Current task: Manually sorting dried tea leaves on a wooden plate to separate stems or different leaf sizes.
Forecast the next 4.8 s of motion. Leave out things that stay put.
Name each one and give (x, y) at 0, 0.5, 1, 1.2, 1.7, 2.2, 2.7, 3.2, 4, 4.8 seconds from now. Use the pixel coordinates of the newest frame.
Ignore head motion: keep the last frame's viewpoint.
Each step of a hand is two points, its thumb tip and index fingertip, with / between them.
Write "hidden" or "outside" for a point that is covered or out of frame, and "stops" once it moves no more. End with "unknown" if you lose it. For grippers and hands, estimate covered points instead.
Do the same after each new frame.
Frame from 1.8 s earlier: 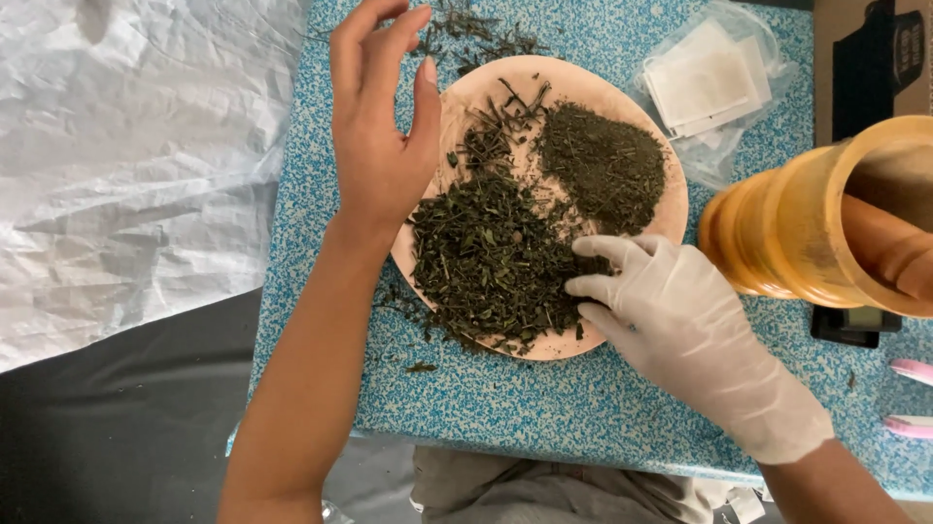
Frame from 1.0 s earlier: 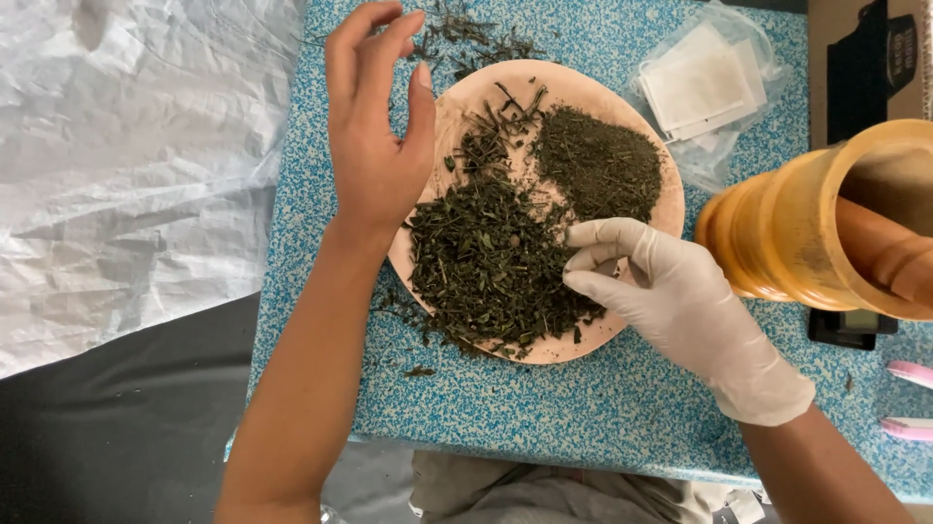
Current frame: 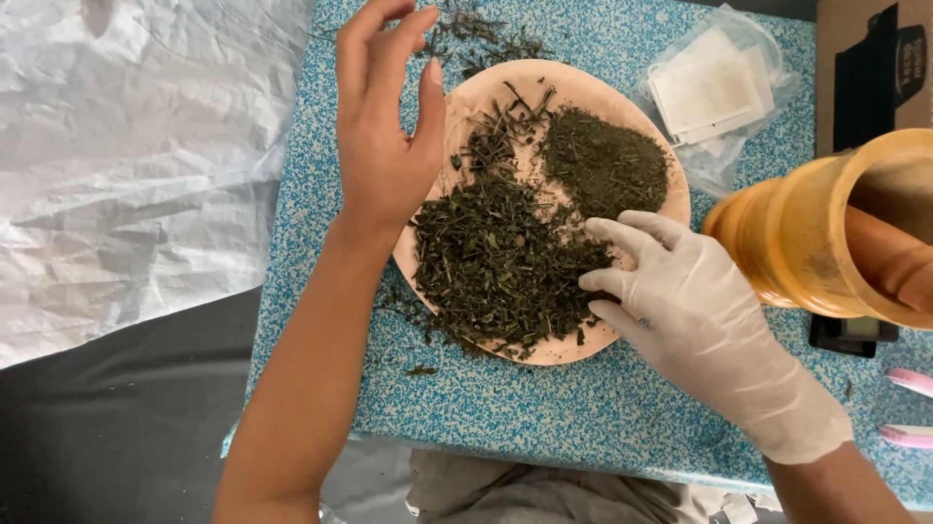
right hand: (589, 305)/(585, 283) (588, 291)/(596, 293) (593, 273)/(579, 255) (584, 296)/(586, 290) (578, 303)/(585, 294) (573, 246)/(574, 247) (590, 237)/(580, 216) (579, 279)/(591, 259) (542, 180)/(541, 182) (530, 200)/(537, 195)

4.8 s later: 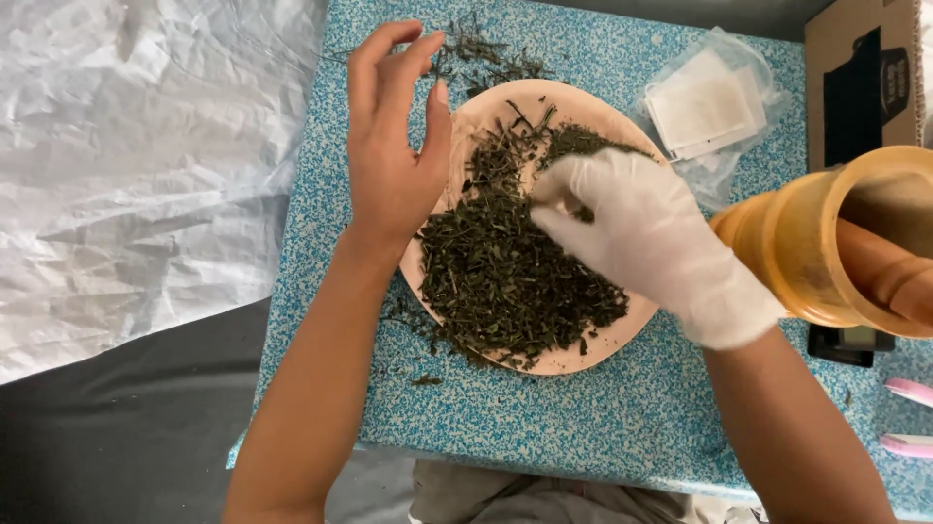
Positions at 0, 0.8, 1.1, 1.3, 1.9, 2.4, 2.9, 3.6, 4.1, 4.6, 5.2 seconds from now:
clump of dried tea leaves: hidden hidden hidden hidden hidden hidden hidden (586, 275) (620, 268) (830, 307) (651, 294)
left hand: (439, 86)/(444, 40) (439, 87)/(447, 43) (441, 90)/(447, 44) (442, 88)/(448, 44) (441, 89)/(447, 43) (446, 90)/(454, 48) (451, 90)/(456, 48) (446, 90)/(452, 47) (447, 88)/(456, 50) (450, 88)/(459, 44) (658, 285)/(666, 257)
right hand: (534, 214)/(540, 209) (529, 256)/(556, 248) (560, 244)/(568, 258) (548, 199)/(571, 215) (508, 187)/(498, 186) (591, 322)/(596, 243) (554, 330)/(538, 243) (595, 289)/(586, 257) (643, 273)/(630, 243) (865, 317)/(839, 269) (668, 298)/(633, 258)

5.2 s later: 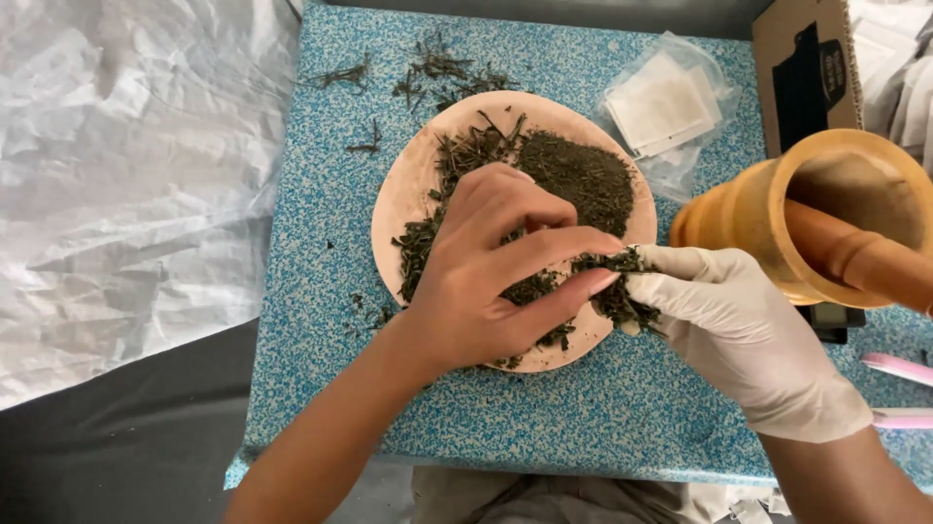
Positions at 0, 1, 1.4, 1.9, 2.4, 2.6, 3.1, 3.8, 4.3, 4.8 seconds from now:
clump of dried tea leaves: (618, 285) (588, 264) (598, 248) (594, 238) (588, 261) (588, 266) (593, 272) (586, 278) stops
left hand: (608, 272)/(611, 245) (491, 143)/(508, 120) (619, 275)/(608, 263) (611, 263)/(589, 286) (480, 144)/(480, 124) (552, 212)/(558, 199) (570, 233)/(579, 230) (571, 243)/(580, 243) (571, 232)/(577, 236) (515, 164)/(515, 108)
right hand: (633, 287)/(600, 252) (604, 264)/(605, 259) (606, 254)/(582, 244) (602, 253)/(589, 243) (605, 261)/(595, 238) (600, 266)/(607, 267) (605, 274)/(584, 256) (595, 279)/(575, 260) (594, 278)/(582, 262) (598, 275)/(595, 252)

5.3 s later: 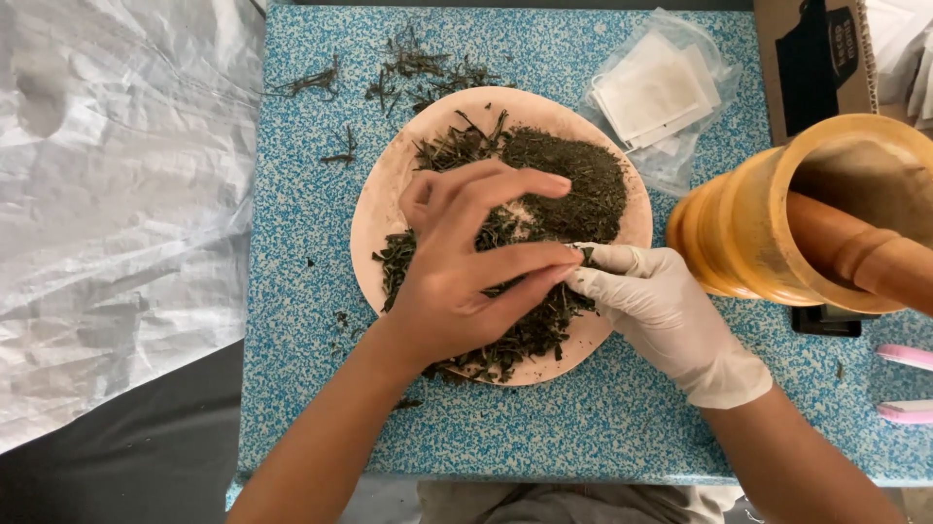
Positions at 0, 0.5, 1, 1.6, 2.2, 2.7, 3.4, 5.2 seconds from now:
clump of dried tea leaves: (579, 277) (577, 269) (572, 268) (573, 269) (572, 272) (577, 269) (591, 253) hidden
left hand: (569, 258)/(579, 255) (562, 272)/(572, 269) (572, 289)/(554, 294) (575, 296)/(562, 293) (568, 288)/(556, 280) (556, 278)/(541, 265) (589, 281)/(582, 274) (530, 227)/(523, 226)
right hand: (573, 280)/(554, 251) (579, 269)/(563, 247) (575, 275)/(561, 253) (576, 275)/(558, 255) (577, 275)/(559, 254) (585, 270)/(566, 240) (601, 258)/(580, 224) (859, 182)/(848, 156)

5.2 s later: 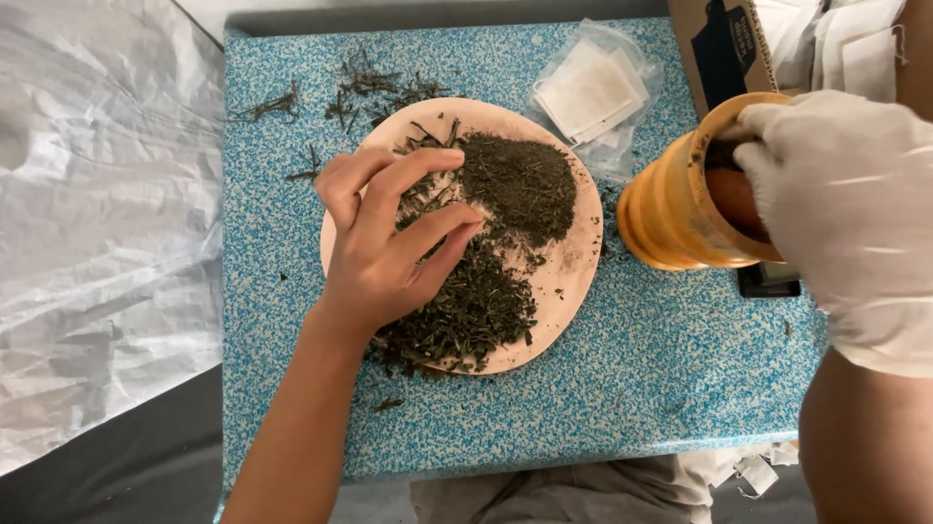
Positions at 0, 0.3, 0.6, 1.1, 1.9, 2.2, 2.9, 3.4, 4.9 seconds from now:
left hand: (478, 214)/(473, 215) (468, 203)/(462, 206) (451, 192)/(447, 192) (417, 177)/(403, 185) (401, 159)/(396, 167) (403, 161)/(398, 168) (402, 161)/(398, 168) (403, 164)/(397, 169) (378, 149)/(377, 156)
right hand: (772, 156)/(761, 134) (734, 167)/(781, 129) (807, 176)/(786, 98) (536, 272)/(523, 227) (509, 313)/(468, 275) (480, 313)/(458, 277) (523, 287)/(504, 265) (478, 308)/(491, 311) (434, 204)/(426, 199)

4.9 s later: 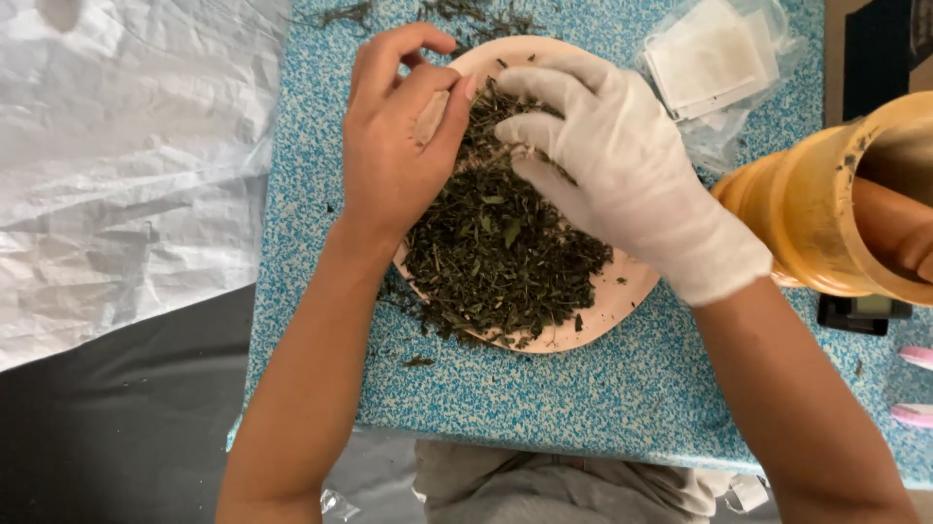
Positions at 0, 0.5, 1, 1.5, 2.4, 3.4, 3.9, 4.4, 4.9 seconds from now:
left hand: (468, 80)/(463, 89) (466, 81)/(458, 93) (466, 83)/(459, 90) (459, 78)/(452, 91) (441, 71)/(443, 63) (437, 69)/(433, 42) (440, 70)/(438, 42) (439, 71)/(437, 41) (433, 66)/(429, 38)
right hand: (514, 157)/(506, 149) (552, 237)/(563, 246) (535, 146)/(553, 142) (547, 262)/(548, 261) (536, 245)/(524, 229) (529, 221)/(528, 210) (522, 250)/(534, 253) (523, 181)/(546, 185) (524, 242)/(536, 231)

